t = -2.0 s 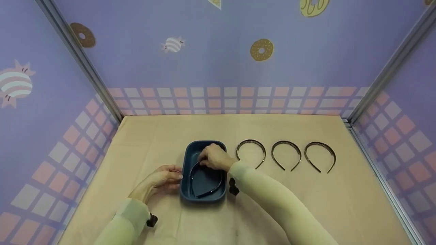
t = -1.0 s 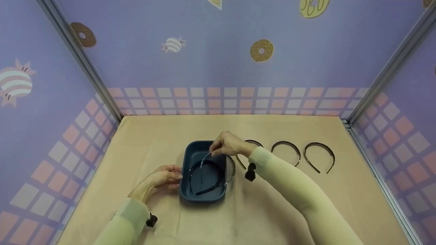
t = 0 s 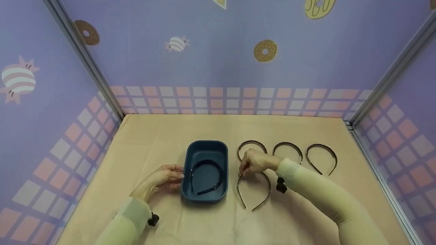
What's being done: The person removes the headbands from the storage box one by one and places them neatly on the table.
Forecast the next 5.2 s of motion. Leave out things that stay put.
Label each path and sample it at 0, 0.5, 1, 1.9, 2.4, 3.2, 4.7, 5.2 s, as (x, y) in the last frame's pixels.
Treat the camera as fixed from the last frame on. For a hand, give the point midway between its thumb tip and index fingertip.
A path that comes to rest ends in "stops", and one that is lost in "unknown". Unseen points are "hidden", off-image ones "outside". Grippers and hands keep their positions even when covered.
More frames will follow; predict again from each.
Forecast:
black toothed headband: (206, 177) (206, 177) (206, 177) (206, 177) (206, 177) (207, 177) (210, 174) (231, 175)
right hand: (239, 172) (237, 176) (237, 173) (205, 151) (195, 157) (197, 161) (200, 156) (218, 158)

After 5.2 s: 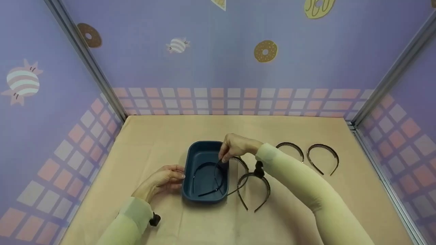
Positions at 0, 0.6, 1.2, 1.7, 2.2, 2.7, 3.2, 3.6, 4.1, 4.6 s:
black toothed headband: (232, 175) (269, 185) (288, 192) (293, 191) stops
right hand: (219, 158) (253, 169) (272, 174) (277, 176) (277, 175) (261, 167) (227, 157) (205, 154) (197, 163) (200, 163)

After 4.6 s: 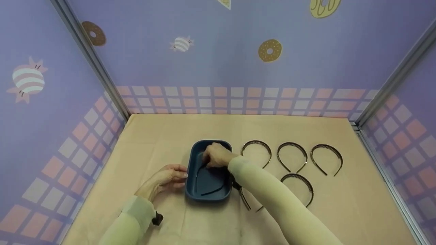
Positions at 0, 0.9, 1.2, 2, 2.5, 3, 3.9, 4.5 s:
black toothed headband: (211, 179) (212, 179) (213, 177) (246, 171) (275, 183) (305, 191) (339, 200) (337, 200)
right hand: (203, 163) (203, 161) (205, 158) (234, 154) (259, 168) (287, 175) (316, 186) (316, 185)

